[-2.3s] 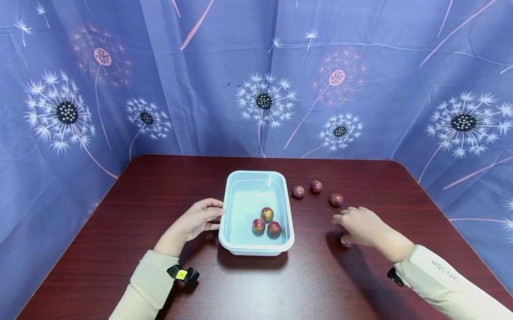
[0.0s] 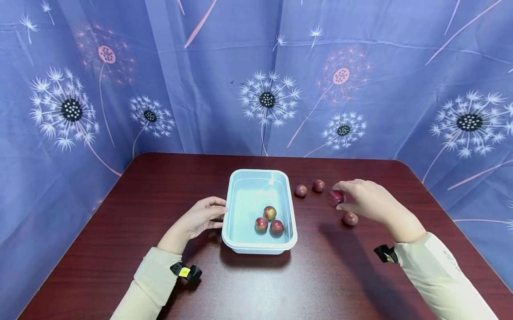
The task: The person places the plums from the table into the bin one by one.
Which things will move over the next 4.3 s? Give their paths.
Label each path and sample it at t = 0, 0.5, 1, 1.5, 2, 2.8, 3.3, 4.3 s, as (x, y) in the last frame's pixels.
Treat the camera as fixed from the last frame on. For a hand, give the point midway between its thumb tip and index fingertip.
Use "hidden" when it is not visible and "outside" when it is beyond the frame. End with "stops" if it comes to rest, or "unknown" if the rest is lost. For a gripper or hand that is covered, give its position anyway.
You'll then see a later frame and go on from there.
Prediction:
dark red plum: (336, 198) (316, 183) (298, 176) (285, 179) (271, 184) (258, 196) (258, 198) (257, 201)
right hand: (339, 202) (320, 186) (302, 178) (289, 181) (274, 188) (261, 197) stops

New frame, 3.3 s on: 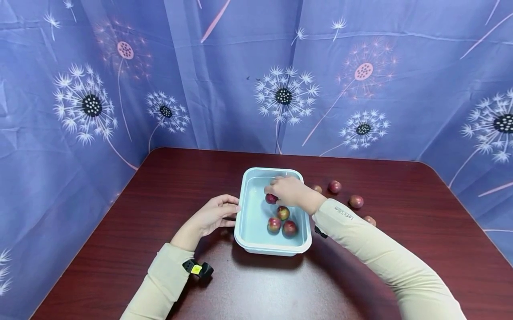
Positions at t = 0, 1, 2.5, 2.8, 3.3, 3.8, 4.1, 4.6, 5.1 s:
right hand: (274, 199) (276, 197) (296, 177) (304, 177) (322, 173) (339, 177) (343, 180) (351, 187) (351, 194)

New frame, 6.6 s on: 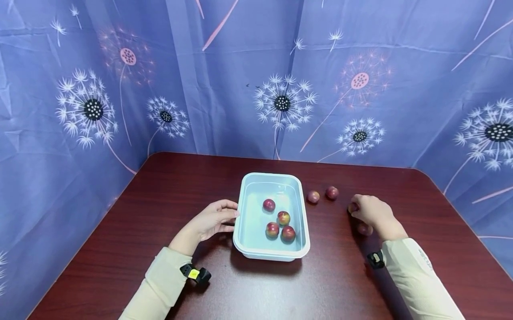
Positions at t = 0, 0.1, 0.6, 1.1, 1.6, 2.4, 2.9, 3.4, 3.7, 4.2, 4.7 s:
red plum with yellow patch: (354, 208) (353, 207) (352, 206) (351, 198) (343, 190) (323, 184) (306, 186) (294, 189) (287, 193) (276, 203) (272, 210)
right hand: (355, 211) (355, 211) (355, 210) (352, 204) (346, 195) (326, 185) (308, 187) (296, 191) (289, 196) (278, 205) (272, 212)

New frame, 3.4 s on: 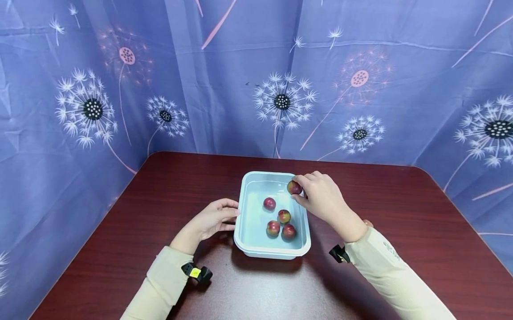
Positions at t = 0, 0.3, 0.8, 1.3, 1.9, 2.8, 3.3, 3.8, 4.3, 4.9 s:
red plum with yellow patch: (294, 188) (288, 192) (277, 201) (272, 208) (267, 213) stops
right hand: (296, 189) (289, 194) (278, 204) (273, 210) (273, 213) (285, 203) (302, 194) (316, 193) (326, 198) (341, 208)

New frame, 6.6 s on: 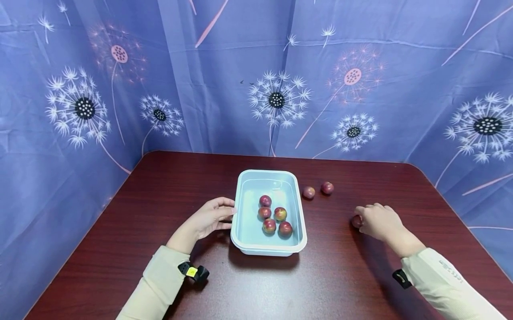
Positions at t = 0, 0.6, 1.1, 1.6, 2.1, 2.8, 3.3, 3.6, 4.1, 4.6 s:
dull red plum: (358, 221) (357, 220) (354, 212) (350, 201) (340, 192) (316, 183) (303, 181) (296, 179) (282, 185) (279, 190)
right hand: (364, 223) (362, 224) (360, 215) (354, 205) (346, 195) (321, 184) (309, 180) (299, 179) (286, 187) (281, 192)

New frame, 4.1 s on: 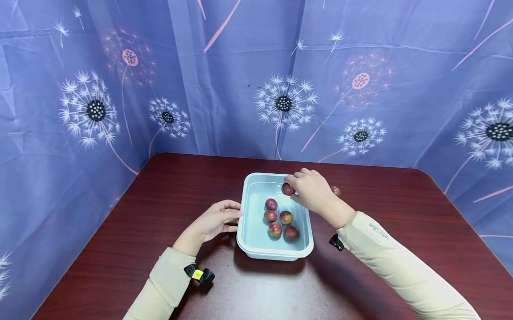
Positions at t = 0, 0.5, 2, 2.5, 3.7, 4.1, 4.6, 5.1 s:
dull red plum: (289, 188) (285, 194) (289, 205) stops
right hand: (292, 190) (287, 195) (285, 200) (288, 192) (313, 179) (315, 185) (317, 193) (316, 197)

